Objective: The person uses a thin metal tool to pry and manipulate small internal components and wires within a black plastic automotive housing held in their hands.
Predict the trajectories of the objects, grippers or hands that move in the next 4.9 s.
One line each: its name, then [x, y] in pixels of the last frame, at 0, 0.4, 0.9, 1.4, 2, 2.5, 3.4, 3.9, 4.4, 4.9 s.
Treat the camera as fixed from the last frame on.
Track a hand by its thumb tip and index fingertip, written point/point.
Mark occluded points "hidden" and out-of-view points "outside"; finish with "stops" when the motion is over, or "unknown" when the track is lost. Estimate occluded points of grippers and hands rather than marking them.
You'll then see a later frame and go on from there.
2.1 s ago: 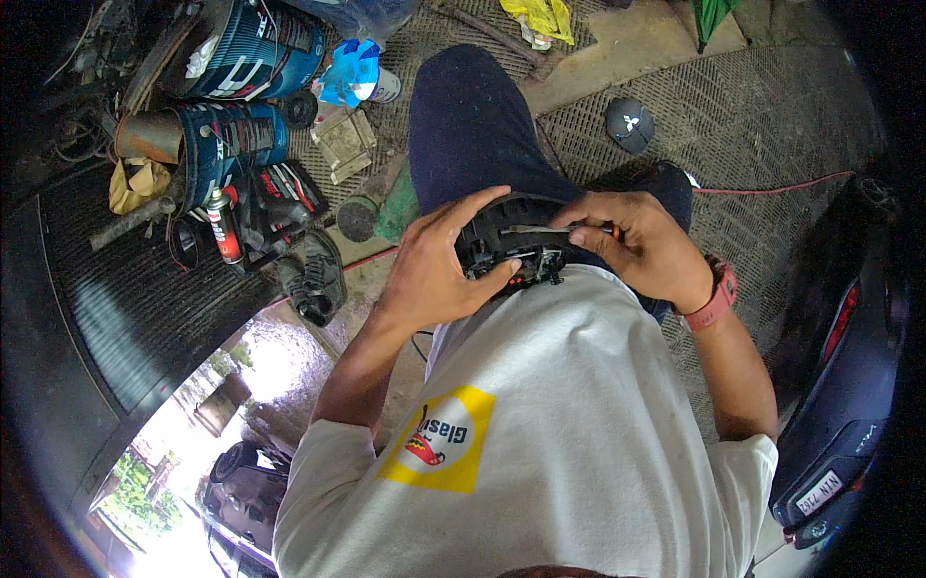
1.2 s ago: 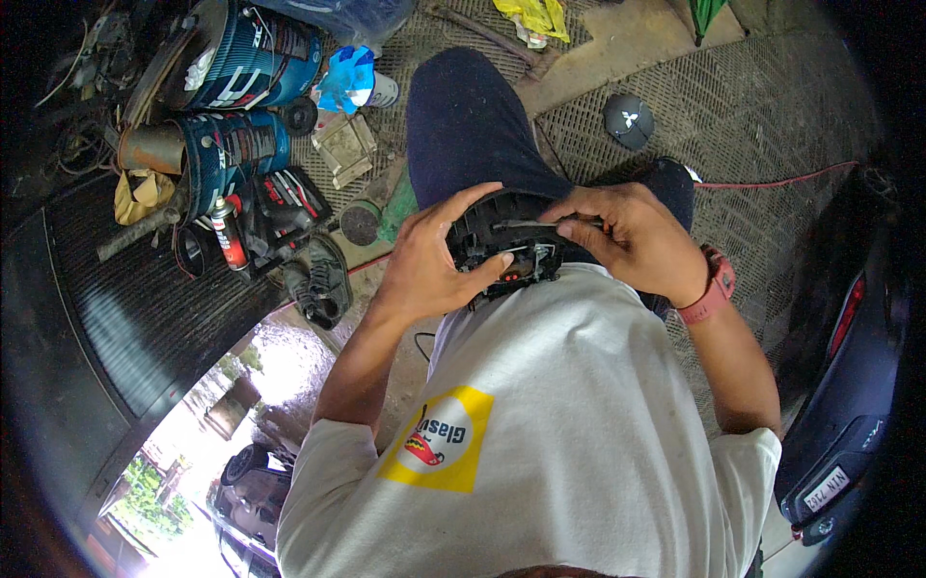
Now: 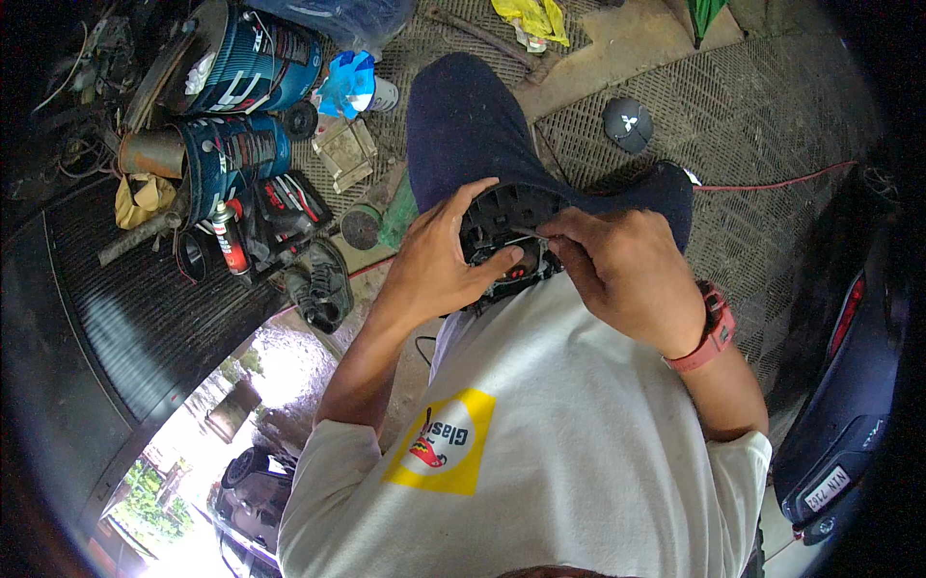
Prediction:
black plastic automotive housing: [511, 238] [510, 235] [523, 233] [522, 232] [510, 250] [514, 260] [523, 258] [521, 261] [518, 254] [509, 255]
thin metal pry tool: [543, 237] [533, 238] [564, 222] [576, 214] [597, 195] [579, 219] [581, 239] [565, 238] [570, 223] [566, 222]
left hand: [515, 253]/[493, 182] [512, 244]/[487, 176] [528, 249]/[497, 175] [528, 254]/[503, 175] [511, 279]/[499, 200] [484, 237]/[488, 209] [524, 301]/[506, 209] [518, 298]/[503, 214] [516, 295]/[498, 200] [505, 303]/[485, 202]
right hand: [562, 247]/[554, 233] [555, 254]/[545, 233] [587, 232]/[575, 218] [588, 221]/[582, 214] [591, 220]/[588, 209] [544, 285]/[552, 203] [550, 290]/[580, 245] [533, 300]/[565, 244] stops

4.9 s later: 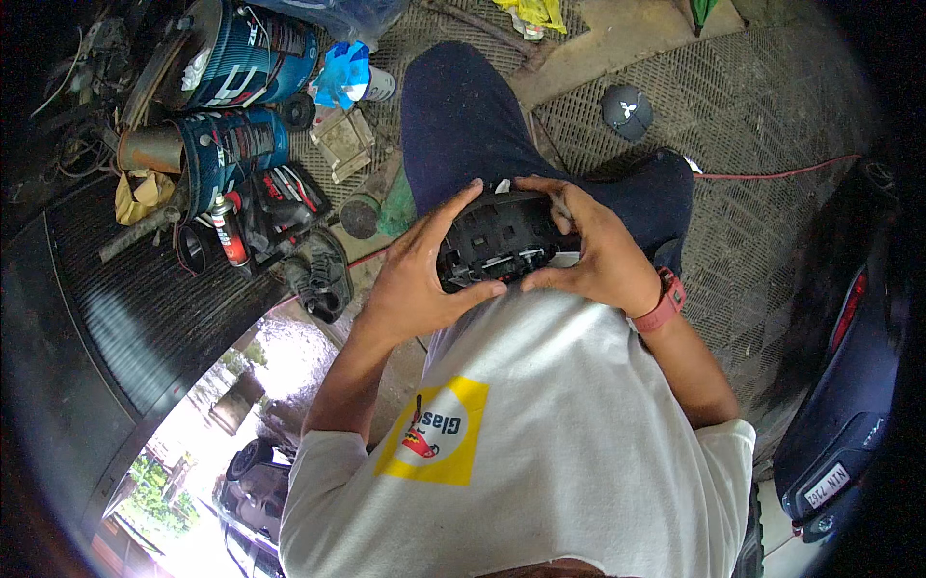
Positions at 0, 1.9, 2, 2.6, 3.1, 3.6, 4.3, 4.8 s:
thin metal pry tool: [561, 208] [543, 247] [544, 247] [535, 257] [535, 255] [539, 254] [529, 214] [515, 208]
left hand: [499, 289]/[478, 188] [497, 256]/[488, 186] [498, 257]/[489, 186] [506, 260]/[495, 192] [504, 256]/[495, 189] [507, 255]/[496, 188] [508, 251]/[493, 185] [499, 242]/[485, 179]
right hand: [525, 280]/[559, 223] [583, 280]/[555, 244] [583, 282]/[554, 245] [564, 302]/[543, 251] [560, 295]/[542, 249] [563, 273]/[553, 250] [546, 202]/[546, 197] [518, 186]/[507, 172]

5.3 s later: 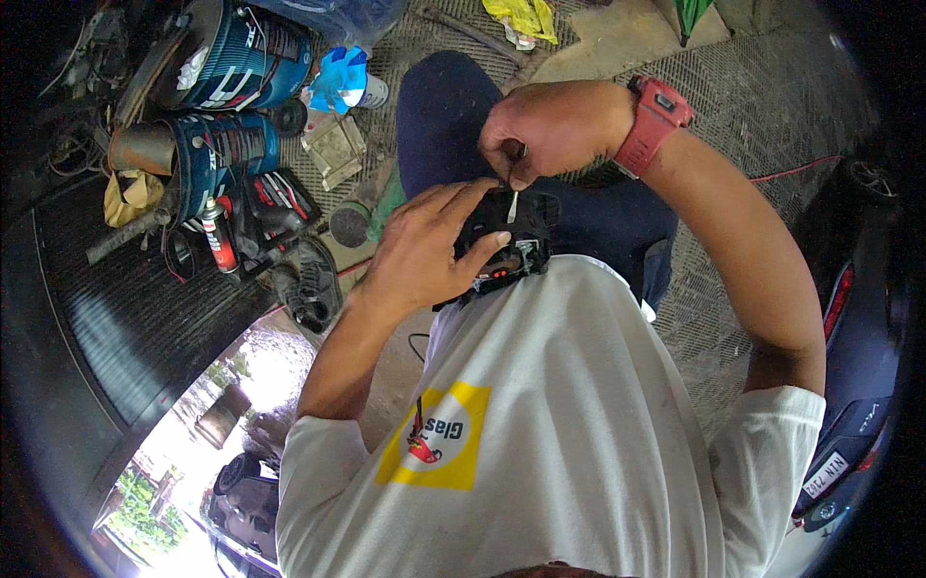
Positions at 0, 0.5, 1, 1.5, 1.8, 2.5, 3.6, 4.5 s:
black plastic automotive housing: [505, 238] [488, 241] [480, 245] [475, 249] [472, 252] [472, 248] [468, 251] [468, 254]
thin metal pry tool: [514, 201] [532, 229] [549, 249] [526, 251] [520, 257] [514, 245] [519, 224] [527, 202]
left hand: [502, 237]/[486, 180] [479, 242]/[464, 185] [458, 245]/[448, 196] [459, 249]/[447, 198] [458, 251]/[444, 201] [458, 248]/[439, 201] [442, 250]/[428, 203] [455, 266]/[442, 204]
right hand: [522, 185]/[517, 171] [564, 241]/[550, 227] [563, 261]/[551, 242] [547, 276]/[537, 258] [544, 284]/[536, 267] [540, 274]/[529, 246] [535, 220]/[546, 216] [509, 274]/[504, 210]

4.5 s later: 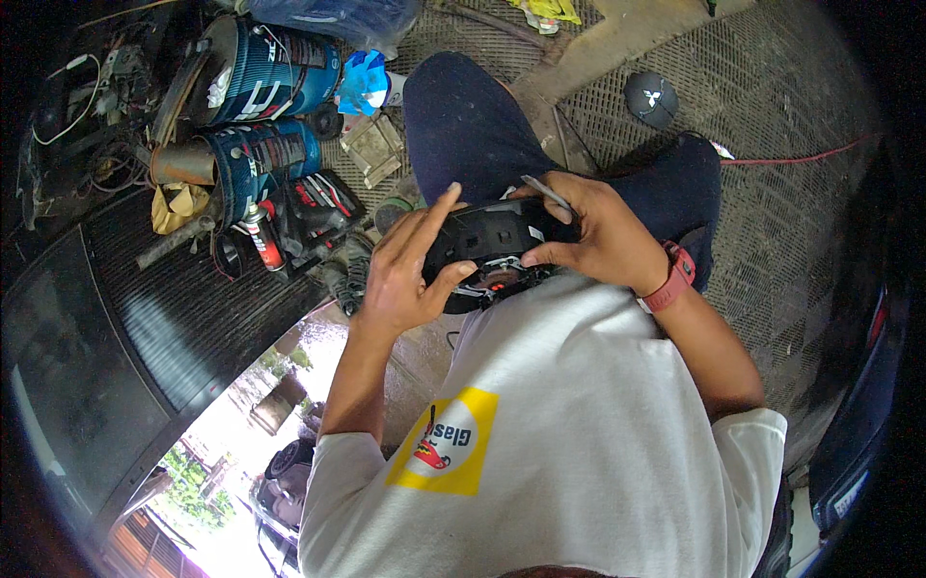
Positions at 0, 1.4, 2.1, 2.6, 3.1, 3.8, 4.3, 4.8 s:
black plastic automotive housing: [486, 249] [481, 246] [492, 246] [487, 243] [501, 245] stops
thin metal pry tool: [547, 192] [502, 209] [533, 228] [520, 232] [559, 234] [537, 252] [522, 236] [530, 230]
left hand: [473, 261]/[457, 199] [481, 263]/[480, 199] [475, 258]/[482, 187] [473, 260]/[491, 181] [486, 255]/[485, 191] [493, 252]/[494, 191] [481, 239]/[478, 184] [494, 242]/[491, 184]
right hand: [531, 268]/[523, 202] [504, 251]/[505, 204] [522, 254]/[533, 213] [520, 251]/[533, 218] [576, 263]/[574, 235] [571, 296]/[552, 256] [553, 274]/[534, 238] [552, 223]/[549, 217]

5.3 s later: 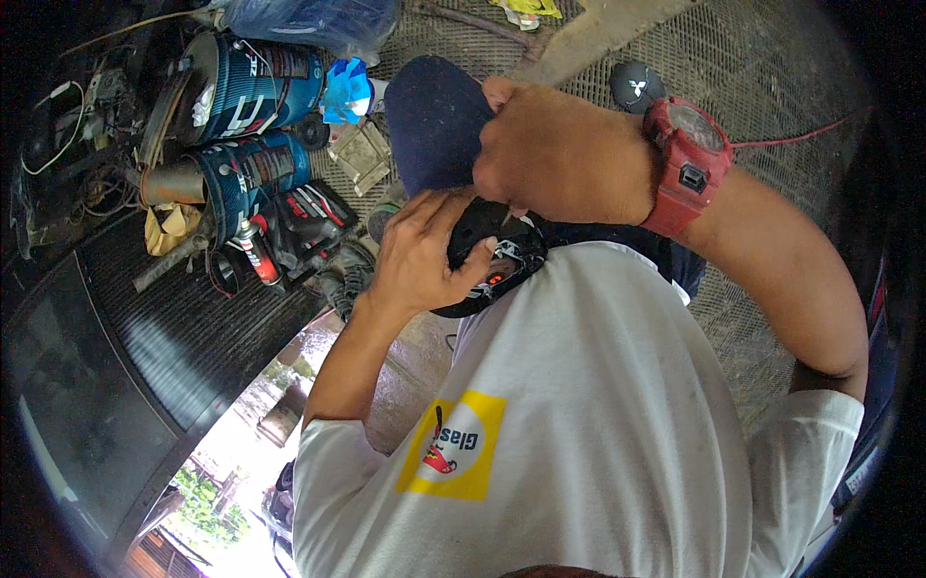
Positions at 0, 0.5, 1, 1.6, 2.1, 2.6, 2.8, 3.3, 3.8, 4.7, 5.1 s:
thin metal pry tool: [508, 215] [520, 207] [535, 244] [530, 241] hidden hidden hidden [506, 198] [489, 172] [544, 265] [540, 289]
left hand: [485, 242]/[473, 189] [487, 242]/[482, 184] [484, 237]/[479, 182] [494, 242]/[483, 185] [487, 232]/[478, 182] [486, 232]/[472, 184] [486, 229]/[471, 182] [494, 232]/[483, 177] [488, 232]/[478, 179] [493, 238]/[493, 214] [493, 233]/[487, 209]
right hand: [510, 195]/[513, 191] [552, 197]/[533, 189] [567, 265]/[549, 241] [566, 275]/[547, 241] [539, 252]/[534, 234] [514, 193]/[512, 194] [510, 192]/[507, 189] [507, 179]/[495, 171] [506, 169]/[495, 152] [530, 243]/[515, 215] [530, 248]/[511, 218]

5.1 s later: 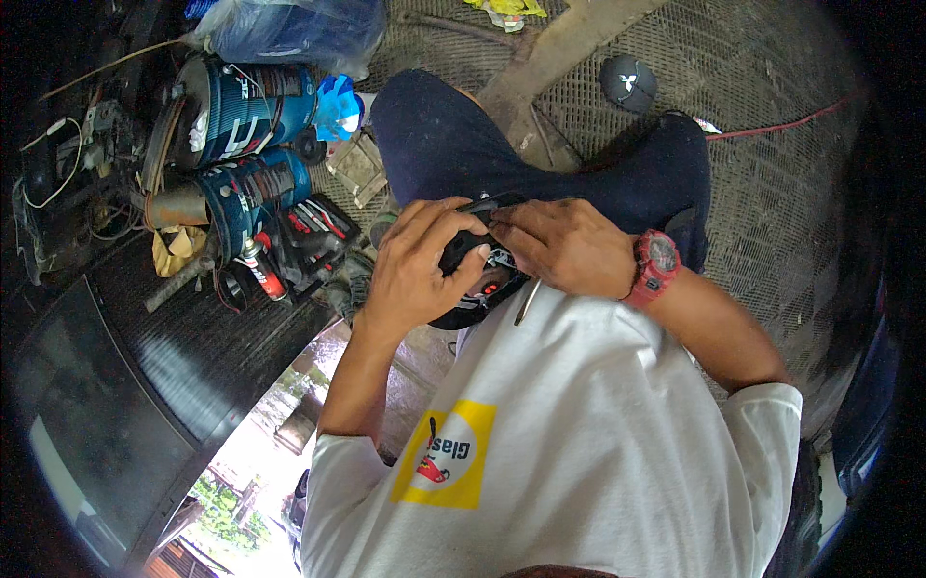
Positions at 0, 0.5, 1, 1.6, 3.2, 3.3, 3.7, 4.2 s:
black plastic automotive housing: [480, 260] [472, 251] [478, 258] [480, 257] [463, 247] [464, 248] [482, 303] [485, 296]
thin metal pry tool: [530, 299] hidden hidden hidden [519, 226] [517, 228] [552, 265] [520, 288]
left hand: [480, 247]/[473, 223] [462, 266]/[426, 205] [469, 279]/[437, 237] [480, 284]/[459, 219] [504, 304]/[440, 253] [508, 306]/[440, 253] [479, 355]/[454, 285] [501, 342]/[468, 285]
right hand: [518, 259]/[498, 230] [525, 224]/[524, 175] [519, 219]/[506, 205] [543, 207]/[532, 187] [499, 269]/[516, 266] [500, 270]/[517, 269] [569, 279]/[559, 260] [560, 297]/[532, 279]

